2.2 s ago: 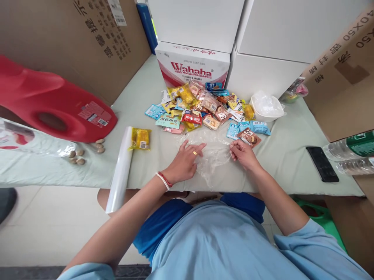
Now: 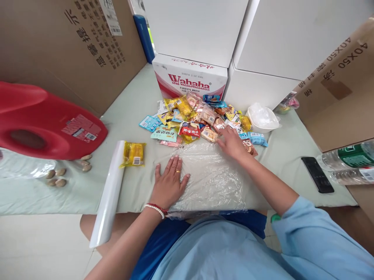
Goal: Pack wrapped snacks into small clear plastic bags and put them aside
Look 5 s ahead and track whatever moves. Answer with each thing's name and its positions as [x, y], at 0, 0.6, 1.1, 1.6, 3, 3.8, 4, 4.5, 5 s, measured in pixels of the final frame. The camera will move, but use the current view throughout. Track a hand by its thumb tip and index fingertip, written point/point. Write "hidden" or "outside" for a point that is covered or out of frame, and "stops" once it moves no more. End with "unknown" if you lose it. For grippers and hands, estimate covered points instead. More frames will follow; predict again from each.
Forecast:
clear plastic sheet: [206, 177] [203, 177] [207, 179] [207, 178] [203, 178] [205, 177] [204, 178] [206, 170] [202, 165]
beige wrapped snack: [209, 135] [212, 168] [210, 173] [210, 173] hidden hidden hidden hidden hidden
light blue snack packet: [231, 143] [231, 143] [231, 143] [232, 143] [209, 174] stops
left hand: [187, 175]/[183, 158] [187, 175]/[183, 158] [187, 175]/[183, 158] [188, 175]/[183, 158] [187, 175]/[183, 159] [174, 204]/[184, 186] [171, 218]/[181, 211] [176, 175]/[175, 177] [164, 174]/[168, 162]
right hand: [217, 140]/[217, 132] [213, 172]/[210, 160] [231, 152]/[230, 140] [233, 140]/[238, 142] [208, 180]/[204, 162] [236, 215]/[228, 192] [239, 212]/[229, 203] [236, 173]/[234, 176] [229, 154]/[227, 150]

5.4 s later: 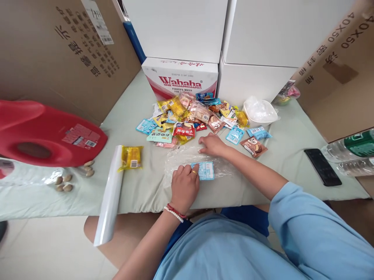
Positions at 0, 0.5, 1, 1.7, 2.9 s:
clear plastic sheet: [202, 162] [196, 173] [196, 175] [196, 171] [187, 165]
light blue snack packet: [203, 170] [199, 173] [201, 170] [192, 171] [188, 167]
left hand: [196, 172]/[198, 165] [195, 172]/[196, 175] unknown
right hand: [199, 151]/[200, 144] [204, 174]/[191, 170] [204, 182]/[190, 182] [199, 180]/[188, 179] [187, 158]/[184, 161]

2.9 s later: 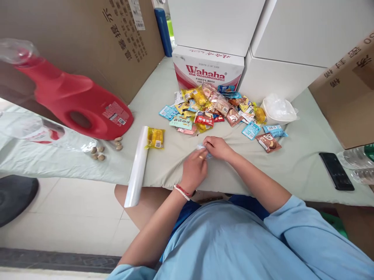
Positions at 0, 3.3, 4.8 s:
left hand: [203, 158]/[208, 155] [191, 171]/[192, 169] [223, 173]/[215, 160]

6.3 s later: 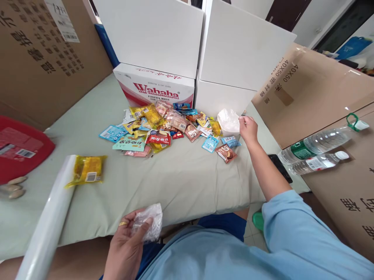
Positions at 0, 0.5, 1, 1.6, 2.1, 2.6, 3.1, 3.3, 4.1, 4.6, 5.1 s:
clear plastic sheet: [148, 222] [176, 193] [179, 191] [177, 192] [178, 204] [180, 202] [182, 206] [179, 191] [179, 185] [180, 185] [183, 191]
left hand: [153, 216]/[141, 210] [175, 198]/[169, 186] [178, 192]/[181, 194] [160, 206]/[158, 208] [159, 209]/[157, 212] [169, 194]/[168, 195] [167, 195]/[167, 195] [175, 208]/[168, 194] [164, 206]/[160, 208] [167, 208]/[169, 206] [177, 205]/[173, 199]
right hand: [239, 118]/[235, 122] [183, 193]/[183, 190] [180, 196]/[183, 191] [198, 186]/[198, 185] [187, 193]/[190, 190] [193, 190]/[196, 189] [191, 193]/[193, 179] [186, 181]/[190, 183] [196, 164]/[199, 163] [177, 191]/[182, 195] [181, 197]/[183, 195]

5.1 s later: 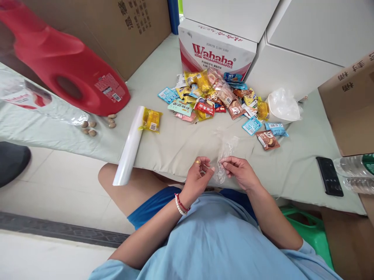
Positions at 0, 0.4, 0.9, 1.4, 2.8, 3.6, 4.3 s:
clear plastic sheet: [222, 159] [226, 160] [227, 159] [225, 155] [228, 157] [218, 163] [230, 156]
left hand: [216, 169]/[211, 163] [215, 166]/[214, 171] [219, 174]/[218, 175] [213, 168]/[213, 169] [201, 146]/[195, 142] [187, 139]/[185, 141] [210, 154]/[208, 141]
right hand: [222, 163]/[220, 163] [227, 157]/[230, 163] [230, 154]/[231, 162] [221, 172]/[222, 170] [254, 148]/[253, 139] [248, 157]/[248, 152] [257, 132]/[253, 133]

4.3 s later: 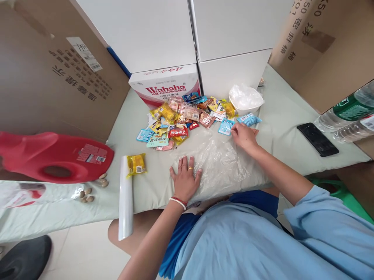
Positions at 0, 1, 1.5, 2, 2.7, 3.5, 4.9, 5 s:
clear plastic sheet: [215, 163] [202, 167] stops
pink wrapped snack: [192, 114] [187, 111] [203, 160] [205, 159] hidden hidden hidden hidden
light blue snack packet: [226, 127] [226, 127] [226, 127] [225, 128] [207, 158] [205, 160] stops
left hand: [198, 169]/[193, 158] [189, 167]/[184, 154] [188, 167]/[184, 154] [187, 166]/[183, 154] [187, 166]/[183, 154] [187, 167]/[183, 155] [184, 165]/[179, 154] [180, 166]/[174, 154]
right hand: [230, 131]/[228, 132] [192, 118]/[188, 103] [209, 170]/[199, 155] [229, 125]/[220, 125] [207, 156]/[202, 152] [208, 171]/[200, 155] [208, 171]/[199, 155] [209, 169]/[202, 154]

